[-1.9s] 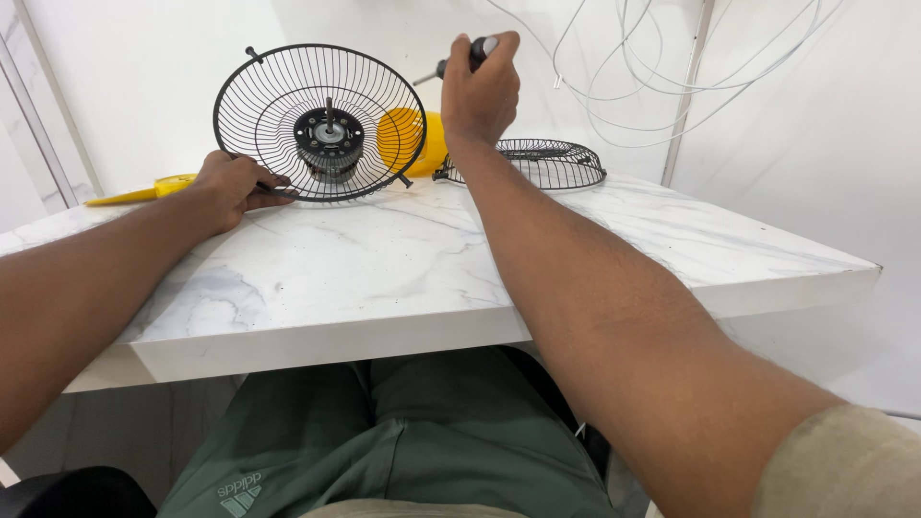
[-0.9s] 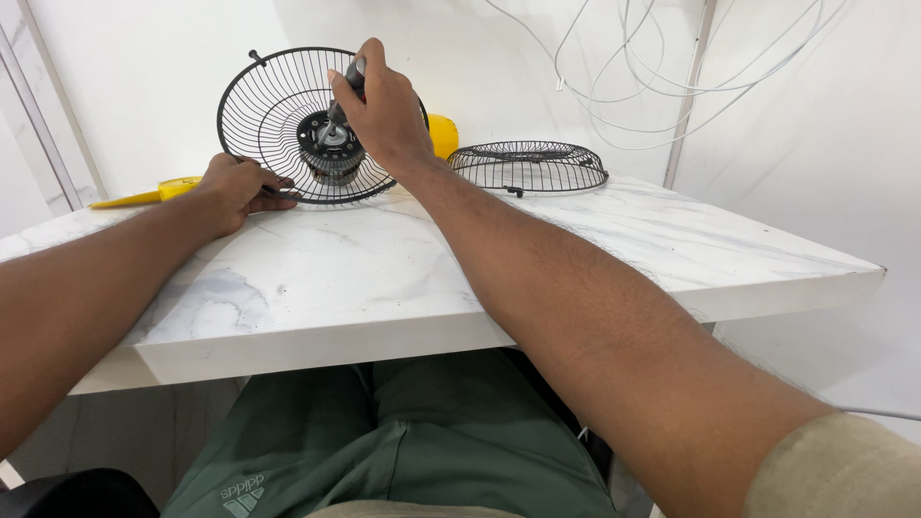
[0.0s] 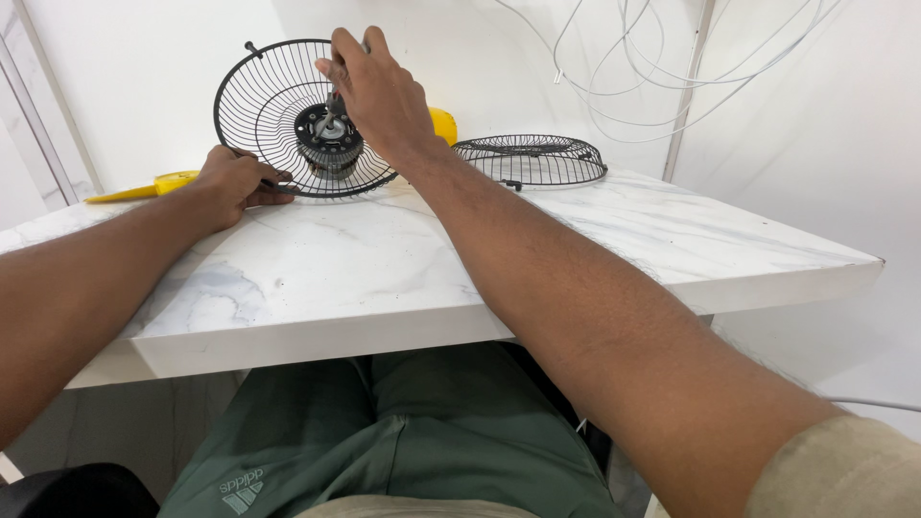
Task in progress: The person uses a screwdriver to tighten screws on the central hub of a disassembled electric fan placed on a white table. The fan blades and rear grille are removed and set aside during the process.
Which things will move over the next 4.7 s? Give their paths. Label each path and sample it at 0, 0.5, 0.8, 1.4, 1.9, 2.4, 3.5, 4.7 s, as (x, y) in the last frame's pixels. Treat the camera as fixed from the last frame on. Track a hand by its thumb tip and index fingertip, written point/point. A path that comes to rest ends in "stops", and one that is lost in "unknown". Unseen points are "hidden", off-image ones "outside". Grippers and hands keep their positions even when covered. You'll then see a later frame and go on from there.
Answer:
right hand: (321, 64)/(340, 63) (333, 88)/(336, 57) (327, 75)/(353, 65) (322, 87)/(349, 71) (343, 96)/(362, 64) (341, 92)/(350, 62) (326, 87)/(351, 67) (345, 101)/(360, 68)

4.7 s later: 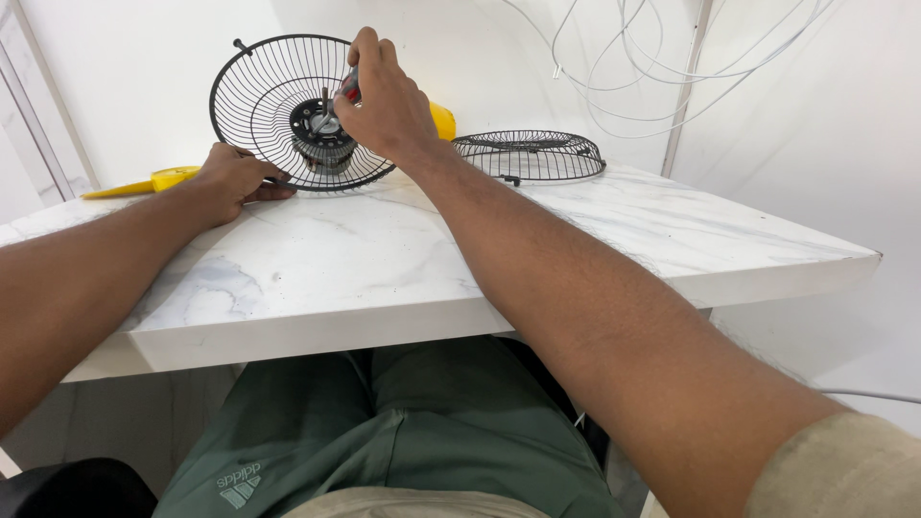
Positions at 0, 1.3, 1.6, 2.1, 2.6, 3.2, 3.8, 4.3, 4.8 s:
right hand: (343, 96)/(358, 62) (318, 90)/(345, 71) (320, 92)/(341, 63) (320, 93)/(347, 76) (339, 108)/(345, 63) (328, 85)/(336, 82) (343, 104)/(342, 76) (327, 88)/(349, 82) (345, 94)/(356, 78)

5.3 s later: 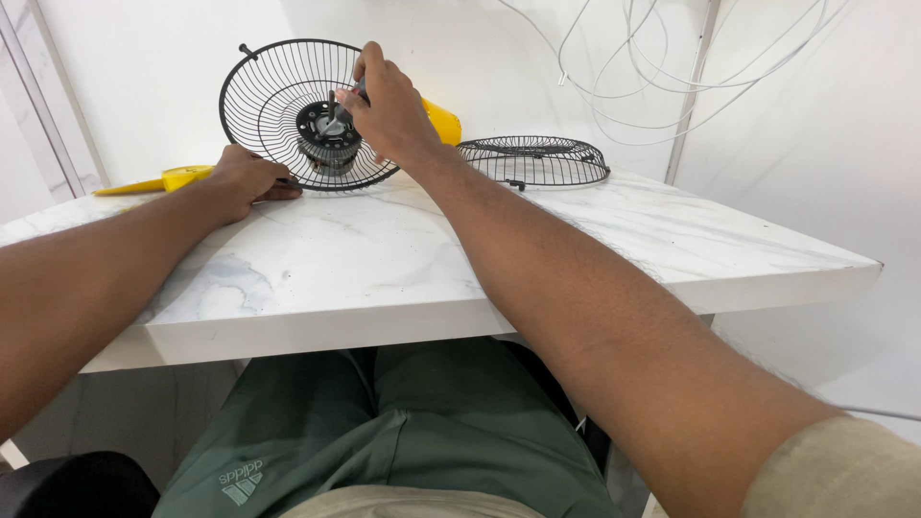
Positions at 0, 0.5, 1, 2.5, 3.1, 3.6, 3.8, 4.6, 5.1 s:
right hand: (347, 99)/(363, 86) (346, 93)/(370, 77) (345, 97)/(365, 66) (346, 105)/(373, 94) (331, 103)/(355, 88) (343, 94)/(367, 84) (353, 101)/(376, 84) (337, 101)/(367, 104) (335, 96)/(359, 100)

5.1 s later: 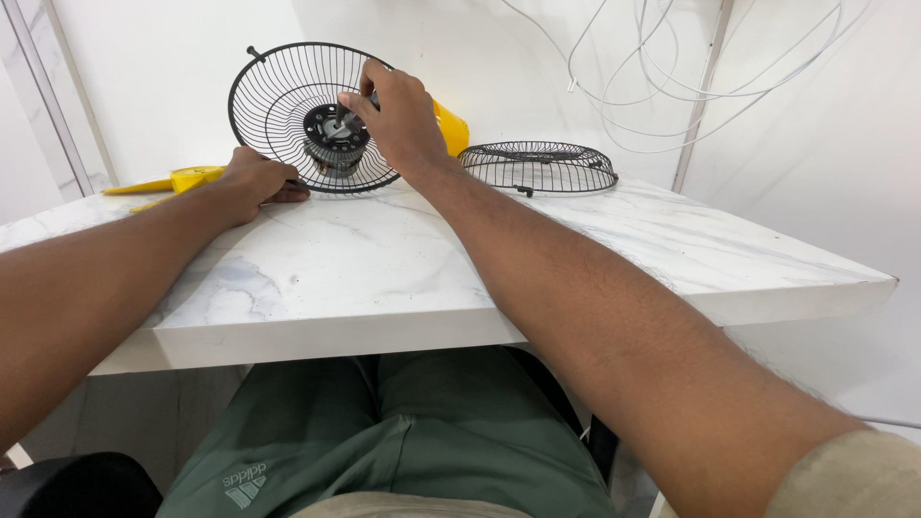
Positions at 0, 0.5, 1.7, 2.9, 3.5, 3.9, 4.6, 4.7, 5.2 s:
right hand: (345, 100)/(369, 104) (347, 114)/(372, 93) (343, 104)/(356, 80) (324, 127)/(340, 111) (328, 124)/(350, 123) (333, 109)/(356, 98) (345, 108)/(357, 89) (351, 105)/(371, 94) (358, 105)/(374, 90)

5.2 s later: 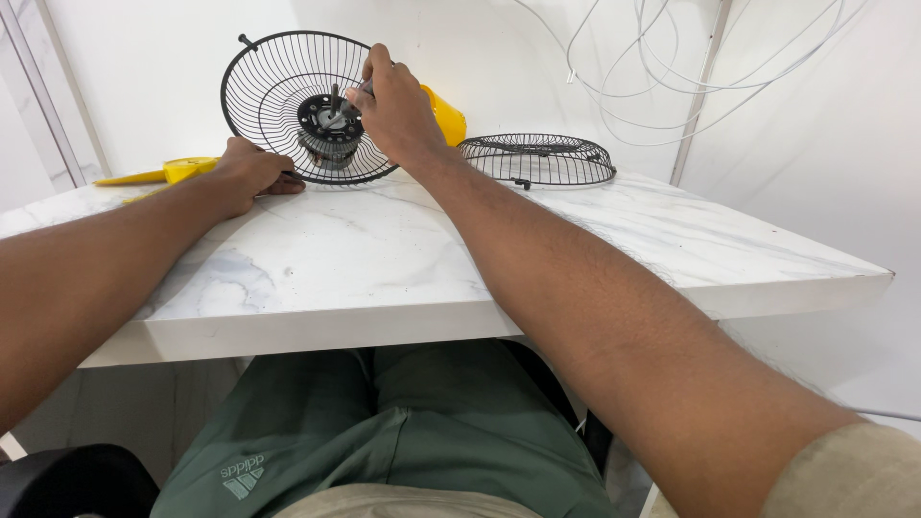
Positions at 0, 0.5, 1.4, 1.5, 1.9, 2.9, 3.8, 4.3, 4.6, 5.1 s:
black and red screwdriver: (363, 94) (363, 97) (388, 97) (386, 101) (377, 103) (387, 87) (386, 96) (370, 91) (378, 91) (376, 97)
left hand: (293, 164)/(290, 171) (293, 164)/(289, 171) (289, 163)/(286, 168) (282, 163)/(264, 161) (276, 164)/(245, 155) (279, 164)/(239, 149) (279, 164)/(231, 149) (280, 162)/(242, 150) stops
right hand: (353, 94)/(370, 79) (352, 102)/(372, 69) (379, 69)/(399, 77) (377, 75)/(395, 81) (374, 79)/(386, 81) (407, 86)/(418, 58) (380, 89)/(401, 77) (370, 77)/(377, 56) (375, 82)/(398, 57) (364, 92)/(393, 84)

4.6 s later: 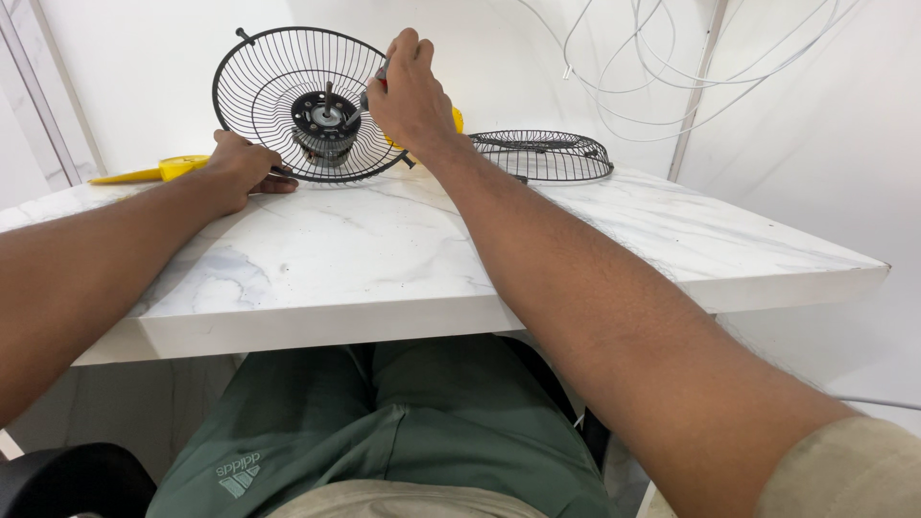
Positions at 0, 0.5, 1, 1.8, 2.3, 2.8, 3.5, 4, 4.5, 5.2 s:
left hand: (277, 158)/(236, 147) (276, 156)/(236, 149) (277, 157)/(223, 144) (272, 155)/(253, 157) (276, 155)/(243, 152) (278, 156)/(233, 148) (279, 155)/(251, 155) (272, 154)/(259, 156) (276, 159)/(244, 156) (268, 151)/(260, 159)
right hand: (372, 77)/(394, 51) (360, 87)/(389, 79) (360, 80)/(393, 64) (354, 87)/(393, 89) (356, 92)/(375, 97) (378, 88)/(393, 63) (362, 91)/(386, 82) (364, 98)/(386, 80) (378, 103)/(399, 74) (367, 94)/(401, 87)

